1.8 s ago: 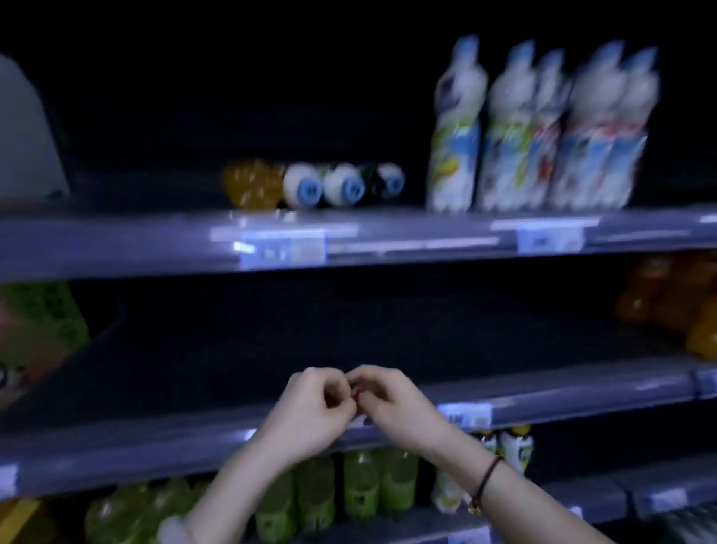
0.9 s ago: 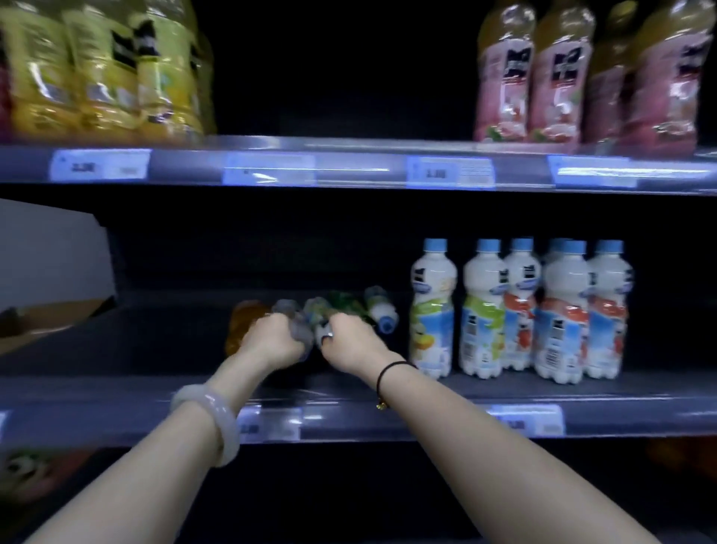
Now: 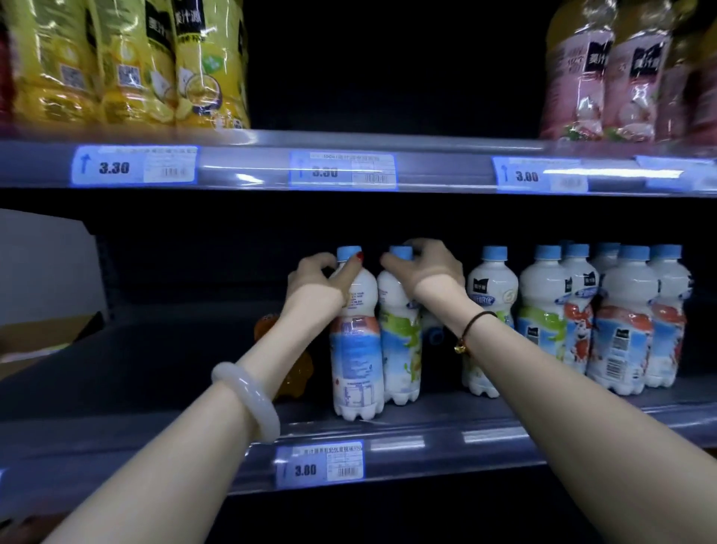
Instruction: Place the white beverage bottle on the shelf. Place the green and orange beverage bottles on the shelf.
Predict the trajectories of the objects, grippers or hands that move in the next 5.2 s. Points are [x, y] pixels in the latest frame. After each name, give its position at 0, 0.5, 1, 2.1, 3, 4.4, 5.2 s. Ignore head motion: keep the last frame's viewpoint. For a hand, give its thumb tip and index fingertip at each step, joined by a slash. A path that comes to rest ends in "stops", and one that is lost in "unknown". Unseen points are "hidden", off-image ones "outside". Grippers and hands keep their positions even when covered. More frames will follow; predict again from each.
white bottle with red label: [356, 337] [347, 327] [331, 318] [293, 308] stops
white bottle with green label: [400, 328] [397, 327] [377, 321] [324, 302] stops
white bottle with green label: [434, 331] [434, 331] [434, 331] [434, 331] [410, 324] [424, 330] [401, 317]
green Sprite bottle: [381, 321] [381, 321] [381, 321] [381, 321] [388, 343] [361, 318] [358, 316]
left hand: [356, 254]/[346, 277] [364, 320]/[344, 287] [348, 310]/[326, 281] [305, 274]/[281, 253] [389, 324]/[367, 320] [385, 371]/[367, 337] [365, 376]/[362, 330]
right hand: [380, 252]/[395, 247] [384, 317]/[391, 292] [359, 324]/[373, 301] [387, 290]/[388, 284] [413, 362]/[404, 331] [399, 309]/[426, 293] [330, 334]/[370, 327]

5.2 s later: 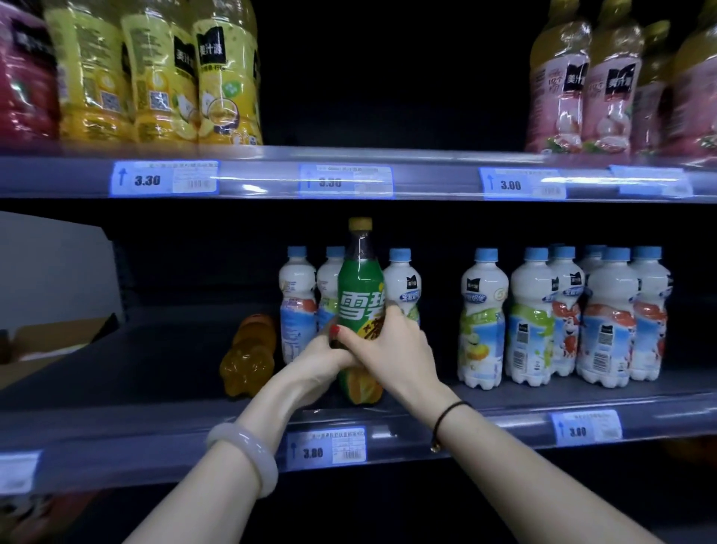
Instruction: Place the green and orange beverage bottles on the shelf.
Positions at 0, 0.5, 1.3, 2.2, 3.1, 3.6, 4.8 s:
green Sprite bottle: [361, 314] [342, 315] [330, 316] [345, 348] outside outside outside
orange Fanta bottle: [249, 354] [254, 352] [226, 361] [282, 356] outside outside hidden
left hand: [367, 368]/[364, 327] [271, 326]/[238, 319] [233, 335]/[236, 345] [306, 384]/[309, 357] outside outside unknown
right hand: [336, 328]/[372, 323] [316, 329]/[347, 329] [303, 347]/[335, 319] [328, 345]/[332, 335] outside outside outside

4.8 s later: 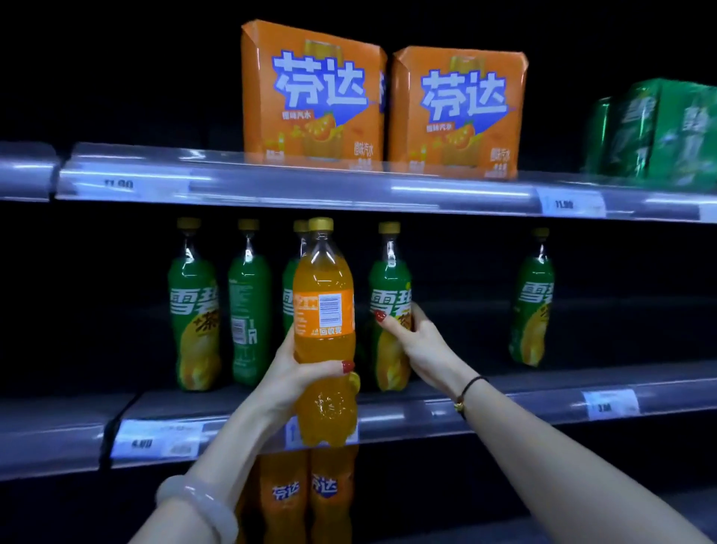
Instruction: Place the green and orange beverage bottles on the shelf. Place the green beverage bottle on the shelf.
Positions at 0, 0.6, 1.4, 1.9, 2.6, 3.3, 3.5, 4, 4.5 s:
green Sprite bottle: [391, 310] [388, 306] [388, 306] [388, 306] [388, 306] [388, 306] [393, 308] [403, 309] [411, 311]
orange Fanta bottle: hidden hidden [392, 527] [382, 484] stops
green Sprite bottle: [346, 377] [346, 377] [346, 377] [346, 377] [346, 377] [352, 344] [355, 325] [355, 305] [366, 302]

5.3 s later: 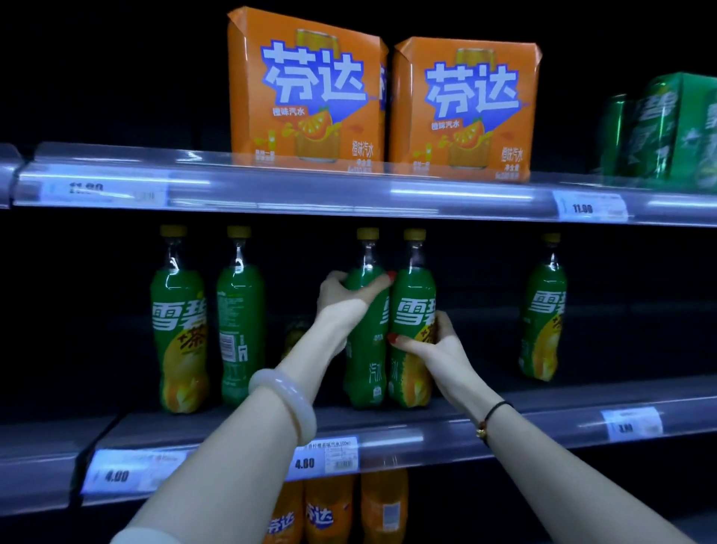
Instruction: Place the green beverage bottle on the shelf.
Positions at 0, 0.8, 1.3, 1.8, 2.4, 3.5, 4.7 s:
green Sprite bottle: [412, 321] [417, 319] [416, 320] [417, 319] [391, 317] stops
green Sprite bottle: [296, 339] [305, 339] [324, 366] [326, 320] [302, 317] stops
green Sprite bottle: [544, 310] [544, 310] [544, 310] [544, 310] [544, 310] [544, 310] [449, 309]
left hand: [391, 276]/[353, 278] [328, 372]/[311, 344] [332, 348]/[316, 358] [331, 354]/[313, 333] [310, 355]/[289, 329] [498, 330]/[504, 316] [440, 329]/[429, 326]
right hand: [391, 341]/[412, 314] [401, 343]/[410, 314] [400, 342]/[411, 314] [398, 345]/[411, 316] [374, 342]/[382, 313] [507, 334]/[502, 327] [445, 347]/[465, 320]

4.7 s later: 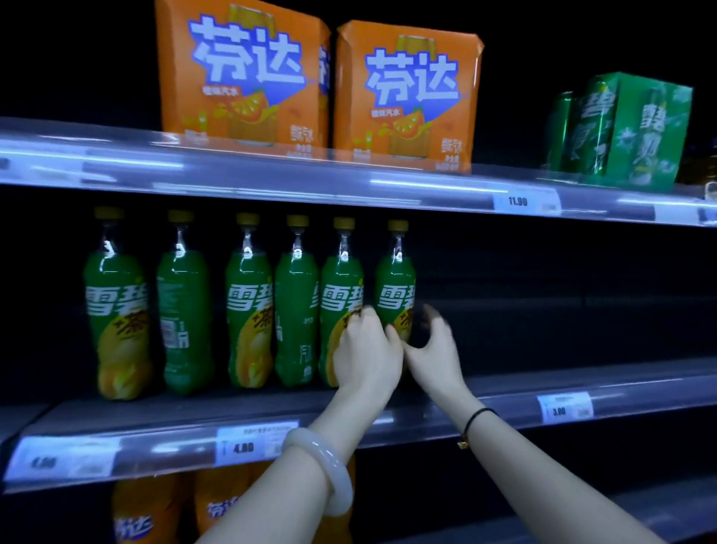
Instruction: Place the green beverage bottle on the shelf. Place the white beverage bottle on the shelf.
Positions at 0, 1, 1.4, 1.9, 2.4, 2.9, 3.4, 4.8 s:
left hand: [384, 317]/[375, 314] outside outside outside outside outside outside outside
right hand: [391, 335]/[414, 309] outside outside outside outside outside outside outside

